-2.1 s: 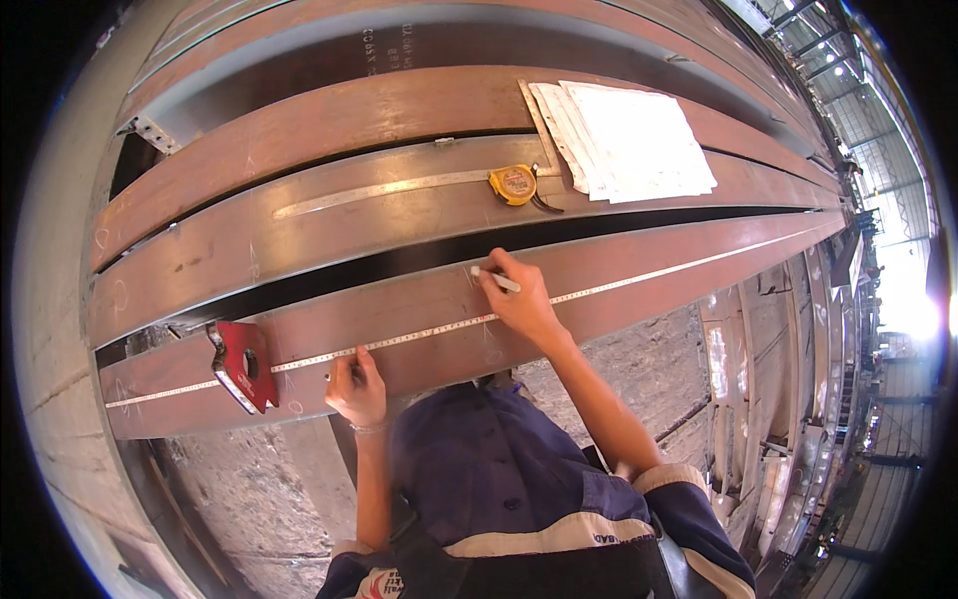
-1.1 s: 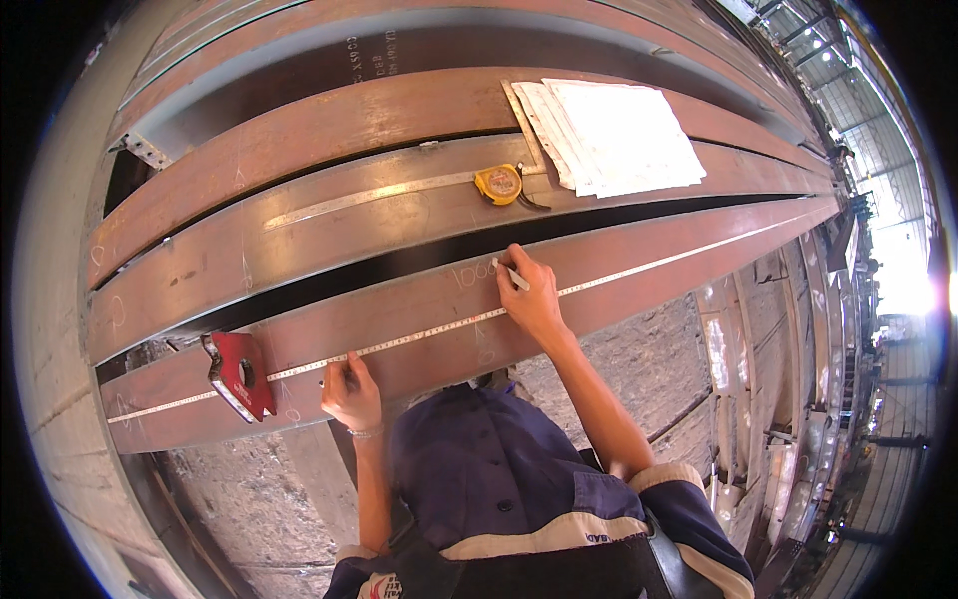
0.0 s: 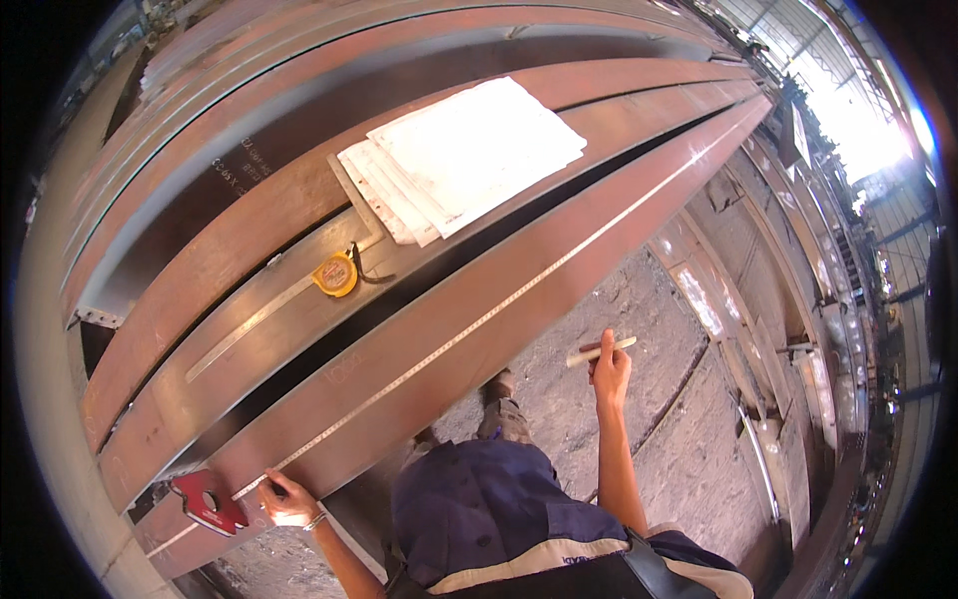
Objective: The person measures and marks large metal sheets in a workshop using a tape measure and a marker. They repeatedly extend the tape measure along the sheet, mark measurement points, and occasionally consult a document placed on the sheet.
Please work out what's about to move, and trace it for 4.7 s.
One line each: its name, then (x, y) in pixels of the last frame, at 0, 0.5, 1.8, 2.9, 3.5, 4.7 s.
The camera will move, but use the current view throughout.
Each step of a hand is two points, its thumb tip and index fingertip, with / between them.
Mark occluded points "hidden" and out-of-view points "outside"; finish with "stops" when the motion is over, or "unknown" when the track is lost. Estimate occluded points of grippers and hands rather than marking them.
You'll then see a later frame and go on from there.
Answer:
white chalk stick: (600, 352) (653, 293) (627, 282) (595, 295) (595, 286) (621, 242)
left hand: (265, 469)/(266, 477) (268, 524)/(280, 528) (259, 512)/(262, 515) (259, 518)/(271, 513) (260, 519)/(269, 512) (339, 522)/(340, 509)
right hand: (604, 330)/(586, 349) (647, 289)/(633, 295) (620, 287)/(616, 288) (593, 297)/(599, 260) (593, 283)/(603, 252) (620, 240)/(619, 236)

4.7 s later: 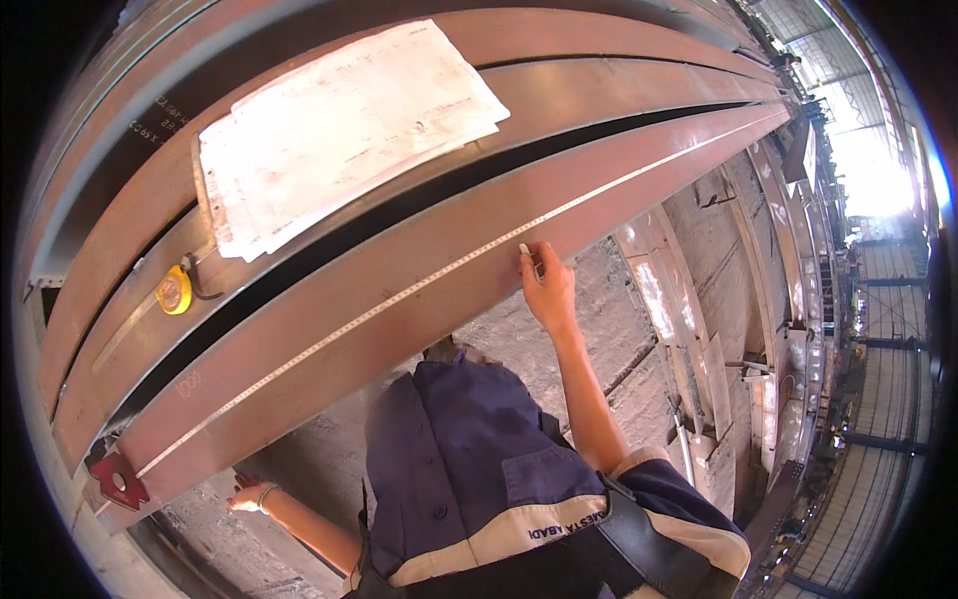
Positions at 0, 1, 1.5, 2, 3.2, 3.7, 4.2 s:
white chalk stick: (528, 256) (541, 242) stops
left hand: (224, 498)/(229, 482) (225, 462)/(227, 449) (229, 462)/(231, 447) (239, 458)/(241, 449) unknown
right hand: (526, 254)/(528, 247) (537, 237)/(540, 234) stops

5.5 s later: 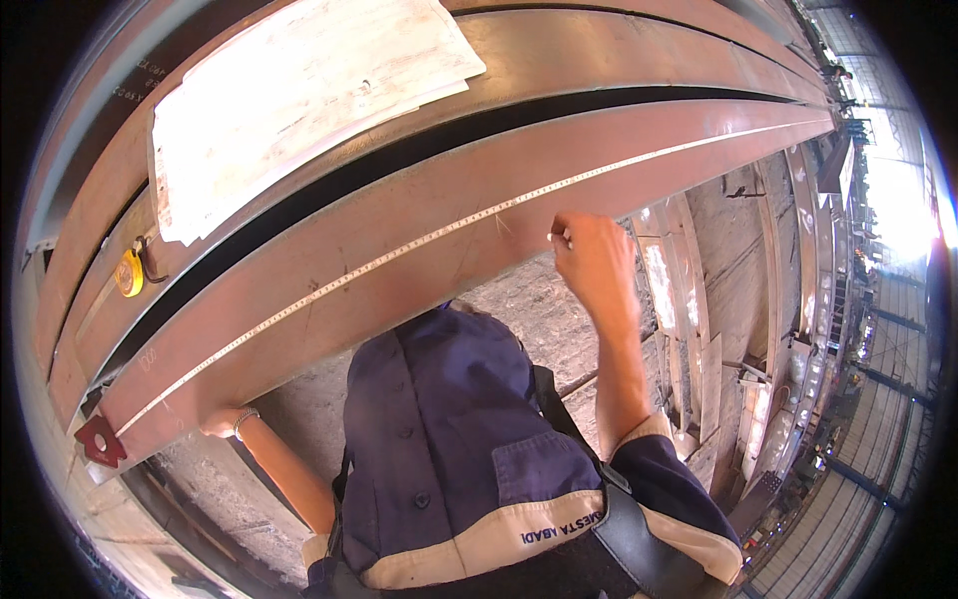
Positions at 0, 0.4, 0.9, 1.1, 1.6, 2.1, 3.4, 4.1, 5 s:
white chalk stick: (558, 238) (556, 196) (564, 230) (546, 253) (539, 249) (501, 174) (491, 186) (499, 181) (567, 172)
right hand: (558, 230)/(561, 229) (565, 180)/(559, 177) (546, 223)/(546, 220) (528, 242)/(531, 236) (525, 238)/(527, 234) (485, 160)/(479, 159) (477, 174)/(485, 173) (485, 173)/(493, 170) (553, 159)/(553, 159)

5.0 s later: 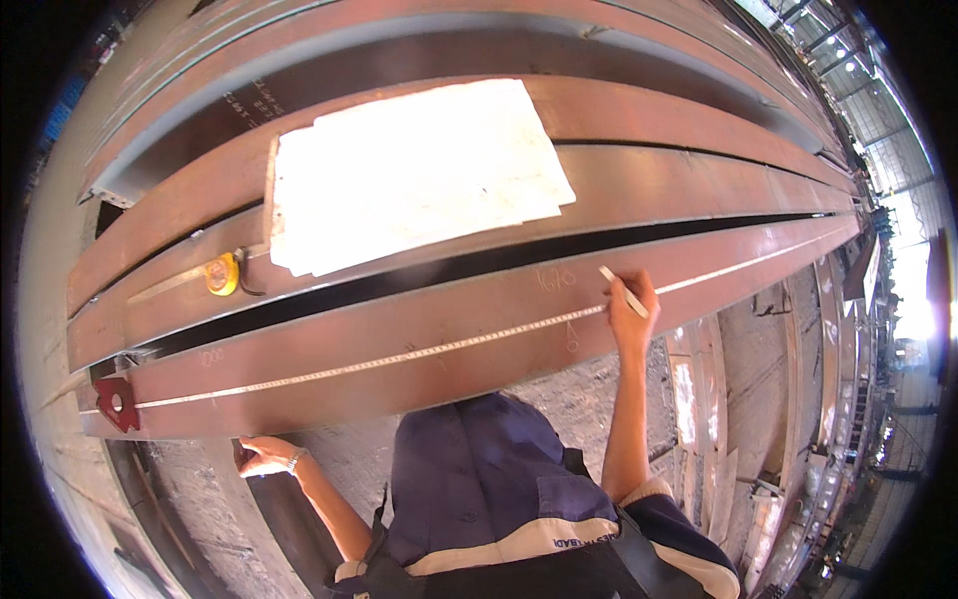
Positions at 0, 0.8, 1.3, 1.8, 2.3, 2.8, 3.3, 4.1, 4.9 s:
white chalk stick: (624, 292) (613, 456) hidden hidden hidden hidden (594, 485) (692, 317) (691, 310)
stack of paper drawings: (415, 174) (419, 168) (424, 166) (422, 163) (431, 165) (459, 159) (509, 144) (508, 152) (515, 147)
left hand: (234, 432)/(239, 444) (325, 217)/(282, 216) (329, 196)/(280, 203) (333, 165)/(279, 177) (337, 175)/(275, 178) (360, 162)/(298, 163) (421, 148)/(371, 135) (419, 158)/(385, 151) (422, 155)/(387, 155)
right hand: (615, 280)/(615, 280) (611, 443)/(610, 443) (543, 474)/(544, 476) (562, 450)/(563, 451) (575, 443)/(577, 443) (562, 488)/(564, 487) (611, 470)/(603, 486) (693, 318)/(693, 313) (690, 309)/(690, 306)

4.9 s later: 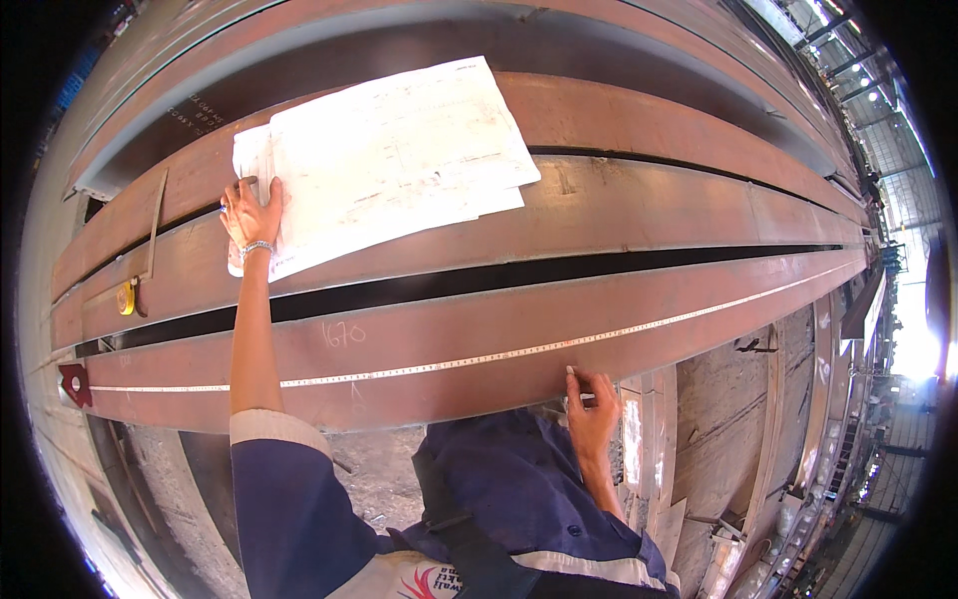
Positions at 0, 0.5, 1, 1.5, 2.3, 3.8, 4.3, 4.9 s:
white chalk stick: (573, 377) (580, 373) (577, 376) (575, 373) (573, 359) (572, 359) (572, 359) (584, 360)
right hand: (572, 377)/(575, 372) (578, 374)/(581, 367) (573, 373)/(578, 368) (571, 372)/(575, 366) (572, 357)/(575, 349) (569, 357)/(572, 347) (570, 358)/(573, 346) (583, 361)/(583, 349)

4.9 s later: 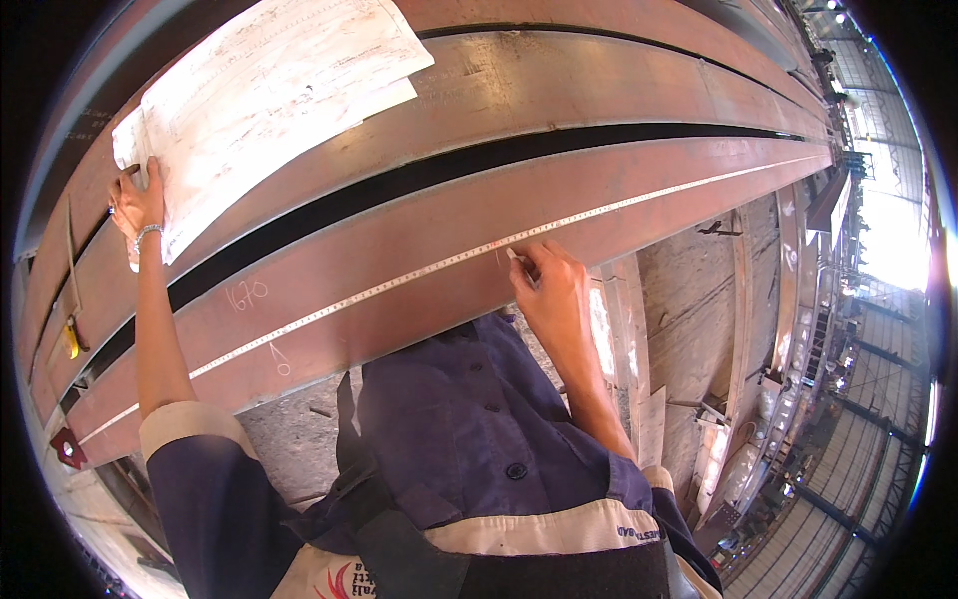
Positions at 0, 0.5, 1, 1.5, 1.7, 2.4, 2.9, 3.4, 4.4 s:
white chalk stick: (519, 262) (506, 264) (507, 263) (547, 261) (553, 236) (556, 271) (538, 294) (560, 260) (519, 224)
right hand: (519, 263)/(516, 249) (505, 262)/(505, 250) (505, 262)/(505, 248) (555, 266)/(555, 253) (551, 239)/(551, 230) (535, 262)/(535, 255) (519, 281)/(522, 278) (535, 243)/(535, 239) (506, 215)/(510, 213)

